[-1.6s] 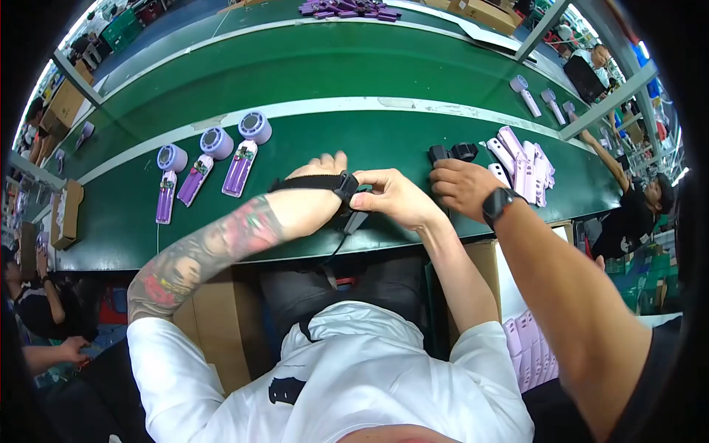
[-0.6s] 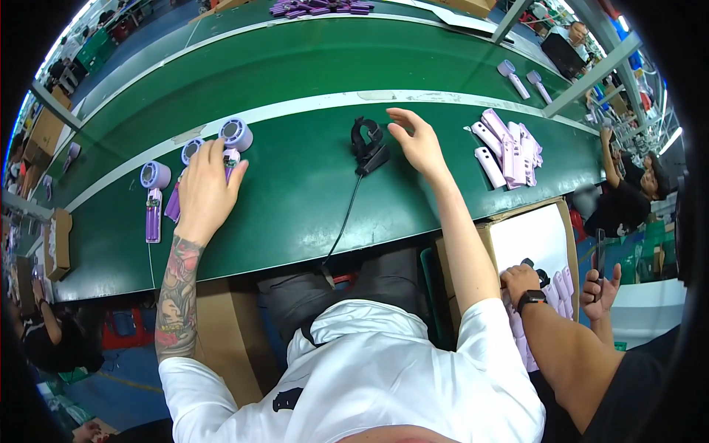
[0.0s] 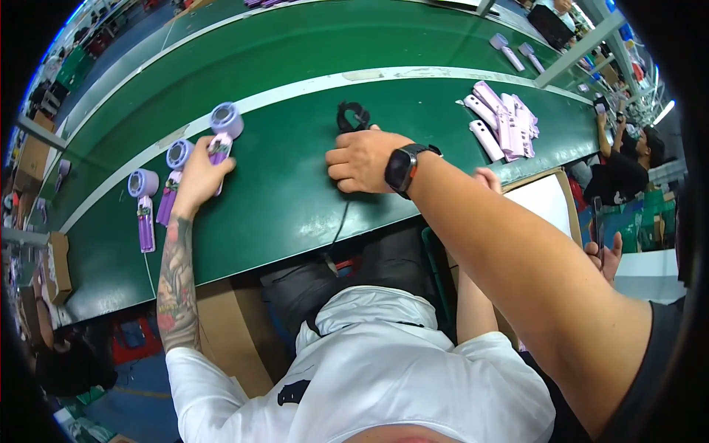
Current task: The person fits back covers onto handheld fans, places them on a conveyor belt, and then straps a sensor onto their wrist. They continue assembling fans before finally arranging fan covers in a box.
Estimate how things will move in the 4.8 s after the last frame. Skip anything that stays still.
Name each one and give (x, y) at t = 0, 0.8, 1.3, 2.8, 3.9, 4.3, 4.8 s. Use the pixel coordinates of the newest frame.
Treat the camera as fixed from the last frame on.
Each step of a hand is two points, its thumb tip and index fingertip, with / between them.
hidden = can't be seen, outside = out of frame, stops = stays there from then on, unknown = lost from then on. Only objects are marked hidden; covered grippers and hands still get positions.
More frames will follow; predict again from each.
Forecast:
purple handheld fan: (223, 137) (217, 129) (214, 147) (222, 182) (233, 109) (243, 96) (261, 78)
lilac fan back cover: (485, 141) (485, 141) (485, 141) (485, 141) (480, 131) (427, 119) (280, 100)
left hand: (230, 157)/(215, 138) (224, 117)/(238, 119) (223, 122)/(235, 123) (215, 132)/(225, 134) (228, 107)/(241, 106) (239, 92)/(254, 91) (247, 88)/(264, 79)
right hand: (356, 174)/(349, 169) (324, 300)/(328, 294) (289, 303)/(290, 302) (320, 288)/(314, 283) (480, 135)/(482, 120) (433, 122)/(430, 105) (278, 100)/(277, 76)

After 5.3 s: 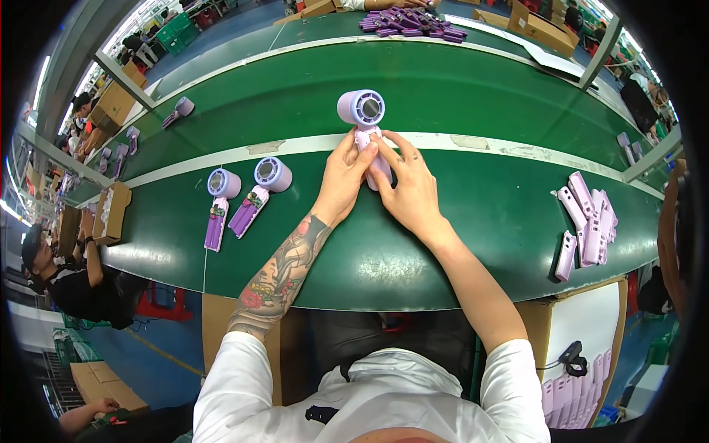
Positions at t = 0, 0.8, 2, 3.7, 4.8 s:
purple handheld fan: (367, 133) (377, 137) (515, 108) stops
purple handheld fan: (258, 196) (258, 196) (351, 144) (364, 134) (386, 149)
lilac fan back cover: (376, 161) (390, 154) (520, 118) stops
lilac fan back cover: (566, 256) (566, 256) (567, 248) (373, 158) (384, 177)
left hand: (372, 143)/(375, 127) (389, 150)/(386, 144) (372, 152)/(374, 148) (381, 154)/(371, 128) (399, 171)/(380, 136)
right hand: (377, 169)/(382, 137) (385, 162)/(384, 141) (561, 254)/(570, 237) (374, 171)/(383, 131) (391, 151)/(376, 145)

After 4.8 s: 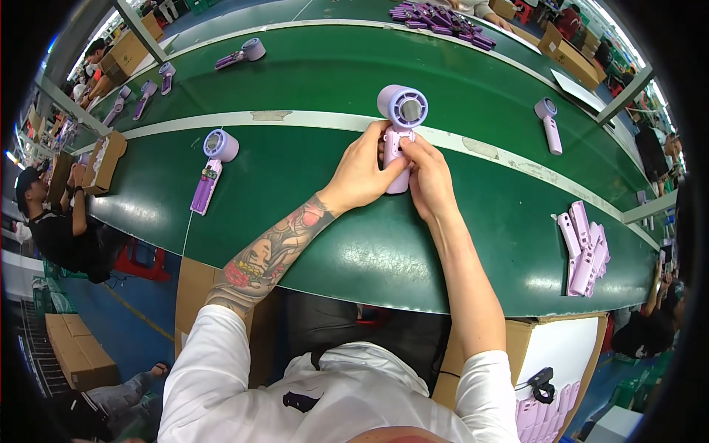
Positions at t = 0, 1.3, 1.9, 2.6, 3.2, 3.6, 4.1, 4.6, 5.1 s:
purple handheld fan: (400, 136) (510, 135) (588, 167) stops
purple handheld fan: (212, 169) (223, 166) (460, 141) (575, 206) (599, 225) (485, 90) (506, 108) (538, 141) (538, 141)
lilac fan back cover: (398, 161) (510, 148) (588, 177) stops
lilac fan back cover: (568, 235) (568, 235) (572, 228) (541, 211) (571, 228) (466, 96) (492, 115) (540, 156) (540, 156)
black wired sensor with strap: (542, 384) (542, 384) (542, 384) (542, 384) (542, 384) (542, 384) (542, 384) (562, 377) (557, 320)
left hand: (409, 160)/(396, 122) (227, 188)/(208, 168) (443, 127)/(455, 134) (550, 192)/(553, 188) (574, 233)/(567, 215) (482, 102)/(464, 79) (496, 105)/(485, 85) (566, 297)/(574, 290) (554, 353)/(562, 322)
right hand: (406, 139)/(390, 131) (508, 139)/(498, 133) (575, 239)/(582, 221) (537, 222)/(558, 198) (557, 238)/(572, 214) (588, 356)/(592, 347) (555, 397)/(560, 392) (568, 393)/(578, 381) (583, 338)/(596, 330)

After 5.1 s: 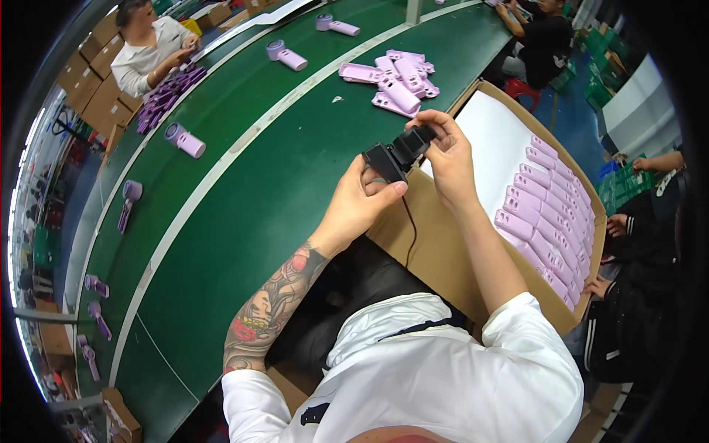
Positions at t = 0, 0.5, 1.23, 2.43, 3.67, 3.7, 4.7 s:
black wired sensor with strap: (399, 153) (367, 161) (296, 166) (300, 174) (323, 207) (323, 209) hidden
left hand: (402, 183)/(387, 154) (371, 189)/(359, 164) (313, 197)/(310, 177) (306, 186)/(302, 183) (337, 239)/(317, 221) (334, 240)/(315, 222) (321, 324)/(308, 318)
right hand: (418, 137)/(419, 117) (395, 148)/(376, 143) (321, 182)/(297, 138) (288, 134)/(294, 102) (234, 133)/(228, 121) (234, 135)/(228, 123) (226, 230)/(219, 231)

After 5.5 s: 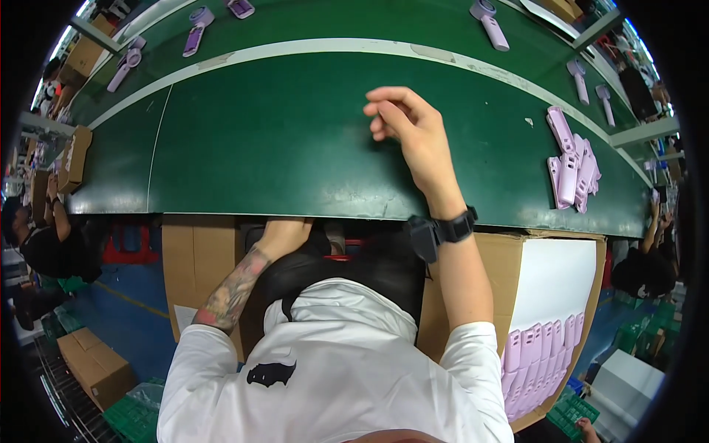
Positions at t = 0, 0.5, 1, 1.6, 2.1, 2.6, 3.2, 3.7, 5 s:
purple handheld fan: outside outside outside (258, 80) (274, 79) stops
black wired sensor with strap: hidden (272, 293) (86, 298) (38, 191) (151, 154) (117, 142) (79, 237) (74, 203) (70, 249)
left hand: (311, 221)/(311, 212) (131, 369)/(136, 370) unknown
right hand: (381, 107)/(369, 99) outside outside (291, 51)/(253, 33) (127, 189)/(148, 140) (98, 157)/(136, 93) (59, 212)/(66, 180) (89, 247)/(77, 176) (85, 295)/(75, 230)

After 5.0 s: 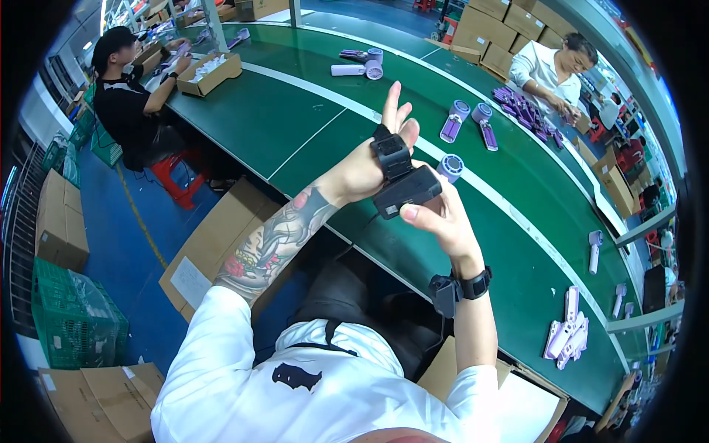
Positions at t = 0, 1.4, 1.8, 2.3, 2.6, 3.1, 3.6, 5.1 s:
purple handheld fan: (485, 126) (485, 126) (485, 126) (485, 126) (575, 169) (595, 184) (562, 182) (586, 205)
lilac fan back cover: (572, 305) (572, 305) (572, 305) (574, 286) (569, 292) (559, 252) (522, 199) (538, 227)
black wired sensor with strap: (401, 177) (420, 194) hidden hidden hidden hidden hidden hidden
left hand: (417, 127)/(393, 84) (505, 111)/(506, 121) (494, 94)/(502, 101) (524, 159)/(520, 156) (537, 170)/(523, 155) (548, 175)/(546, 178) (522, 182)/(523, 189) (540, 192)/(534, 183)
right hand: (402, 206)/(395, 170) (427, 229)/(416, 185) (474, 193)/(470, 169) (582, 274)/(589, 267) (580, 291)/(591, 280) (583, 238)/(588, 233) (540, 199)/(539, 198) (555, 224)/(551, 211)

